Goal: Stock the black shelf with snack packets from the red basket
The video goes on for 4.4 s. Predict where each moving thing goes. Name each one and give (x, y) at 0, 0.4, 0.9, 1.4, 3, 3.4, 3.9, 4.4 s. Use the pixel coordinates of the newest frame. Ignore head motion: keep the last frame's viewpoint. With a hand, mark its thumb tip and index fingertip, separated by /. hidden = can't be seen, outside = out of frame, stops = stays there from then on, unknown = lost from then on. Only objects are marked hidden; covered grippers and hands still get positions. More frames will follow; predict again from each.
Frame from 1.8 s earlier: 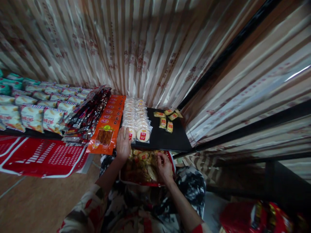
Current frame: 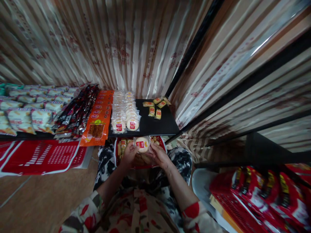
round white rice cracker packet with red label: (142, 144) (139, 142) (135, 128) (134, 126) stops
round white rice cracker packet with red label: hidden hidden hidden hidden (146, 150) (135, 142) (121, 132) (118, 127)
left hand: (140, 146)/(136, 144) (139, 147)/(136, 146) (131, 139)/(133, 135) (132, 136)/(134, 130) (143, 148)/(147, 144) (131, 146)/(130, 137) (124, 137)/(115, 128) (120, 130)/(112, 122)
right hand: (151, 143)/(149, 144) (143, 144)/(143, 142) (140, 127)/(137, 124) (138, 128)/(141, 120) unknown

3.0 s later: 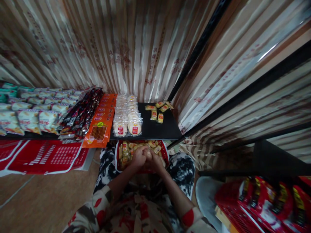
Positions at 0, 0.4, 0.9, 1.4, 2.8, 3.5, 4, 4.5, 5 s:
round white rice cracker packet with red label: (147, 154) (137, 146) (123, 135) (120, 130) stops
round white rice cracker packet with red label: hidden hidden hidden hidden hidden (152, 159) (143, 155) (143, 160) (146, 159)
left hand: (144, 152)/(148, 148) (132, 149)/(131, 141) (125, 140)/(117, 131) (122, 133)/(114, 125) (129, 150)/(129, 143) (143, 163)/(146, 158) (139, 158)/(139, 155) (138, 162)/(138, 159) (139, 160)/(141, 157)

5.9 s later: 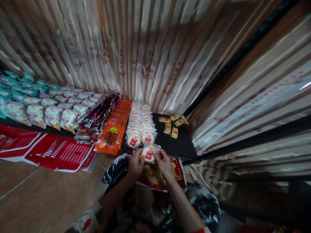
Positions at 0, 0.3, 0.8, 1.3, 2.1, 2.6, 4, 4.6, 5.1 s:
round white rice cracker packet with red label: (149, 153) (147, 148) (136, 143) (135, 142) (135, 139) stops
left hand: (143, 155)/(144, 150) (140, 152)/(140, 144) (135, 146)/(134, 139) (136, 144)/(134, 137) (136, 142)/(135, 135) (135, 143)/(132, 133) (145, 142)/(144, 135) (135, 142)/(134, 136) (138, 145)/(136, 138)
right hand: (153, 152)/(154, 151) (151, 148)/(152, 146) (139, 140)/(139, 139) (150, 141)/(158, 133) stops

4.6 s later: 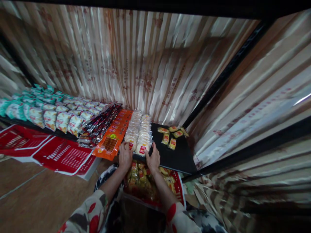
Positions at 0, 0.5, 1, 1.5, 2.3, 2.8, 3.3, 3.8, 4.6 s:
left hand: (131, 149)/(130, 143) (134, 152)/(132, 145) (132, 148)/(132, 145) (134, 147)/(137, 143) (122, 142)/(120, 135) (121, 144)/(120, 138) (124, 127)/(126, 126) (133, 111)/(134, 111) (135, 111)/(136, 111)
right hand: (146, 150)/(154, 143) (146, 149)/(154, 143) (144, 149)/(153, 143) (146, 148)/(154, 143) (148, 148)/(152, 145) (148, 148)/(151, 145) (162, 135)/(163, 132) (148, 114)/(145, 113) (144, 112)/(142, 112)

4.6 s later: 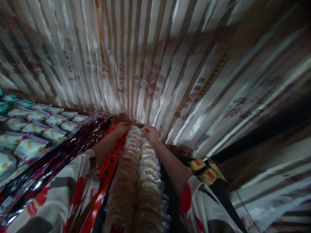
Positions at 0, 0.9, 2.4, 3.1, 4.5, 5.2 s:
left hand: (131, 129)/(132, 128) (132, 131)/(133, 131) (129, 133)/(128, 135) (130, 136)/(129, 136) unknown
right hand: (144, 130)/(142, 130) (142, 136)/(141, 135) (143, 136)/(141, 137) (141, 140)/(140, 140) (142, 141)/(142, 143) (141, 147)/(140, 150)

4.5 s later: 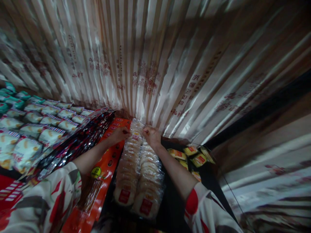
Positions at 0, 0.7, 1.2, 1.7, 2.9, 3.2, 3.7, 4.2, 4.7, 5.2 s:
right hand: (144, 131)/(143, 133) (143, 136)/(142, 139) (143, 135)/(143, 137) (142, 139)/(141, 140) (141, 144)/(139, 144) (142, 143)/(141, 144) (142, 145)/(142, 144) (141, 148)/(139, 149) (141, 148)/(139, 147) (139, 152)/(136, 151)

